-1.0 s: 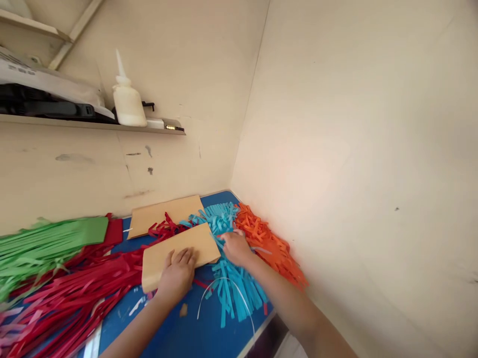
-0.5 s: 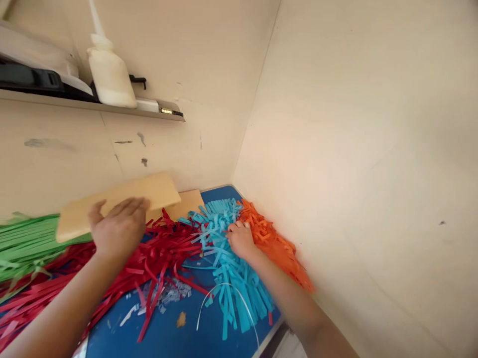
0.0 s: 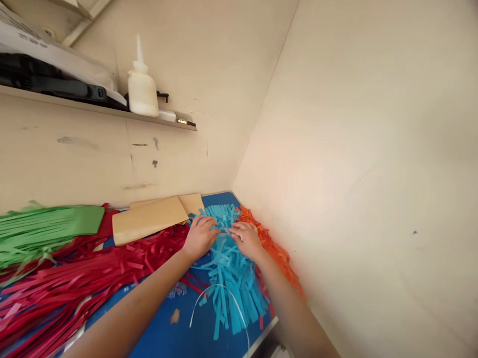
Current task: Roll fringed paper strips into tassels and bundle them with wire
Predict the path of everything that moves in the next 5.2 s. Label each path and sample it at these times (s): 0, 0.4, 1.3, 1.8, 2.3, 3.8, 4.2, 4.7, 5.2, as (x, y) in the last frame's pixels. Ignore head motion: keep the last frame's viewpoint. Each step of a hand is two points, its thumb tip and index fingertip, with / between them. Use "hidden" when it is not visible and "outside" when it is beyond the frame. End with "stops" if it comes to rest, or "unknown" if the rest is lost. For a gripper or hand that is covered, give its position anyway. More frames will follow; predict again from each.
blue fringed paper strip: (225, 239) (198, 214) outside outside outside outside outside outside outside
left hand: (216, 229)/(221, 228) (195, 225)/(191, 226) outside outside unknown
right hand: (234, 234)/(229, 230) (182, 314)/(174, 289) (241, 290)/(252, 269) outside outside (163, 342)/(169, 342) outside outside/(162, 357) (167, 352)/outside

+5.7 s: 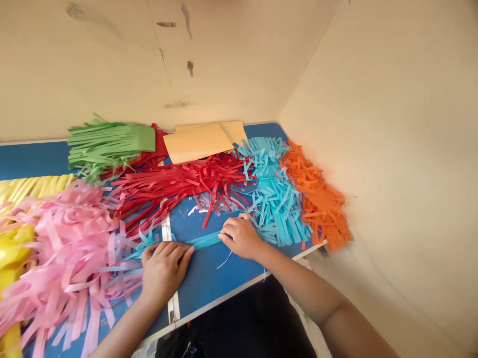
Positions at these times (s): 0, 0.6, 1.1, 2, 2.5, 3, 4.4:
blue fringed paper strip: (204, 241) (207, 239) (205, 238) (209, 241) (206, 239) (208, 237) (213, 229)
left hand: (191, 248)/(188, 250) (191, 241)/(188, 243) (197, 244)/(198, 242) (191, 247)/(185, 253) (189, 249)/(199, 247) (201, 240)/(204, 241) (205, 239)/(210, 238)
right hand: (220, 235)/(223, 239) (222, 229)/(224, 230) (210, 238)/(212, 238) (226, 232)/(231, 234) (221, 238)/(221, 240) (215, 235)/(215, 235) (220, 233)/(223, 236)

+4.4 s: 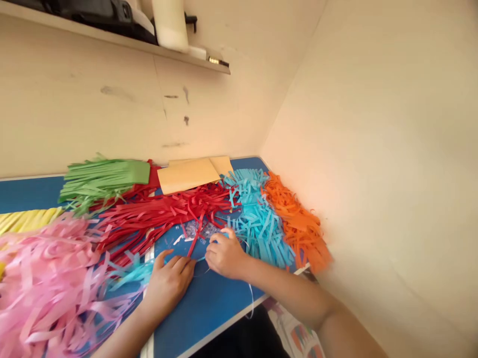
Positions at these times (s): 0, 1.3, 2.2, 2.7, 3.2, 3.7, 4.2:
blue fringed paper strip: (200, 259) (159, 324) (175, 320) (179, 309) (175, 308) (174, 307) (173, 296)
left hand: (192, 269)/(197, 268) (157, 321)/(162, 332) (185, 286)/(186, 286) (190, 287)/(192, 288) (192, 301)/(190, 290) (192, 304)/(192, 302) (183, 309)/(190, 308)
right hand: (207, 262)/(210, 265) (207, 246)/(203, 245) (196, 274)/(194, 275) (195, 286)/(196, 283) (196, 295)/(195, 285) (198, 297)/(198, 293) (197, 299)/(193, 298)

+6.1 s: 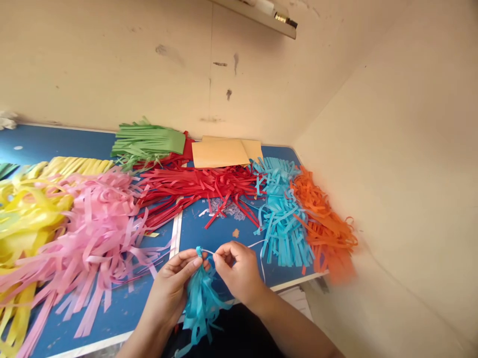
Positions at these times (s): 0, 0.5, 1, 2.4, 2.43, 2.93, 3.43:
thin white ribbon: (258, 243) (258, 245) (288, 266) (272, 274) stops
right hand: (218, 255)/(216, 262) (205, 263)/(201, 267) (343, 172)/(347, 168) (224, 191)/(221, 188) (222, 193)/(220, 189) (222, 192)/(220, 191) (220, 189)/(219, 192)

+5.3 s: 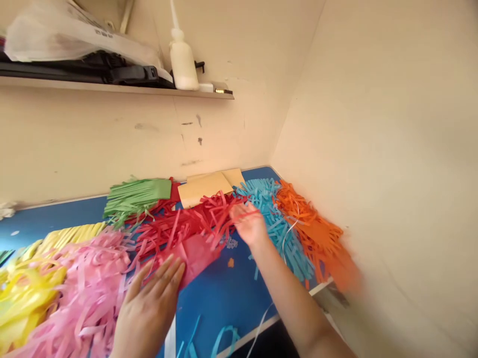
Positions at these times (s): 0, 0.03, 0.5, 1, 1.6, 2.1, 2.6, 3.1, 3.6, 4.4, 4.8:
red fringed paper strip: (194, 256) (194, 262) (215, 278) (208, 293) (216, 283) (216, 283) (218, 280) (217, 278) (216, 274) stops
left hand: (171, 282)/(184, 263) (173, 288)/(186, 269) (194, 294)/(213, 278) outside/(210, 313) (205, 281)/(200, 289) (202, 278)/(197, 286) (202, 278)/(202, 277) (202, 295)/(209, 287) (204, 279)/(200, 287) (204, 279)/(210, 279) (208, 277)/(210, 275)
right hand: (246, 198)/(234, 206) (259, 200)/(245, 208) (231, 283)/(219, 282) (225, 308)/(219, 300) (229, 274)/(231, 278) (227, 271)/(231, 275) (232, 263)/(237, 260) (238, 281)/(228, 277) (228, 268)/(232, 269) (225, 275)/(226, 276) (219, 274)/(223, 274)

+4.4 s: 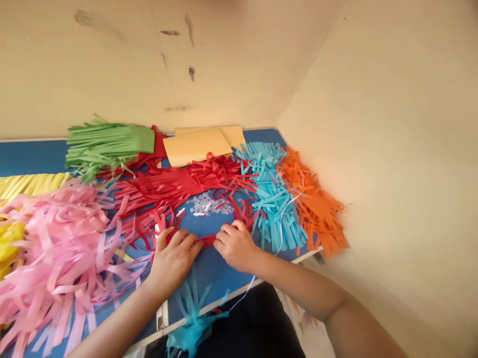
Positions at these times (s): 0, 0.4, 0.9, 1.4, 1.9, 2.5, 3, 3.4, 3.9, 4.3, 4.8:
red fringed paper strip: (208, 241) (207, 238) (207, 236) (206, 236) (206, 237) (203, 238) (207, 238) (203, 256) (199, 277) (166, 286) (153, 293)
left hand: (195, 245)/(201, 244) (200, 243)/(201, 240) (186, 249)/(187, 248) (189, 241)/(191, 242) (200, 239)/(201, 240) (185, 246)/(188, 246) (193, 246)/(205, 241) (192, 253)/(202, 249) (180, 264)/(186, 262) (151, 264)/(157, 257) (140, 265)/(148, 261)
right hand: (218, 241)/(220, 242) (212, 239)/(215, 239) (222, 231)/(226, 231) (223, 227)/(224, 226) (212, 231)/(216, 231) (217, 231)/(221, 230) (217, 235)/(217, 236) (206, 248)/(208, 249) (180, 257)/(190, 255) (123, 269)/(144, 256) (127, 248)/(149, 249)

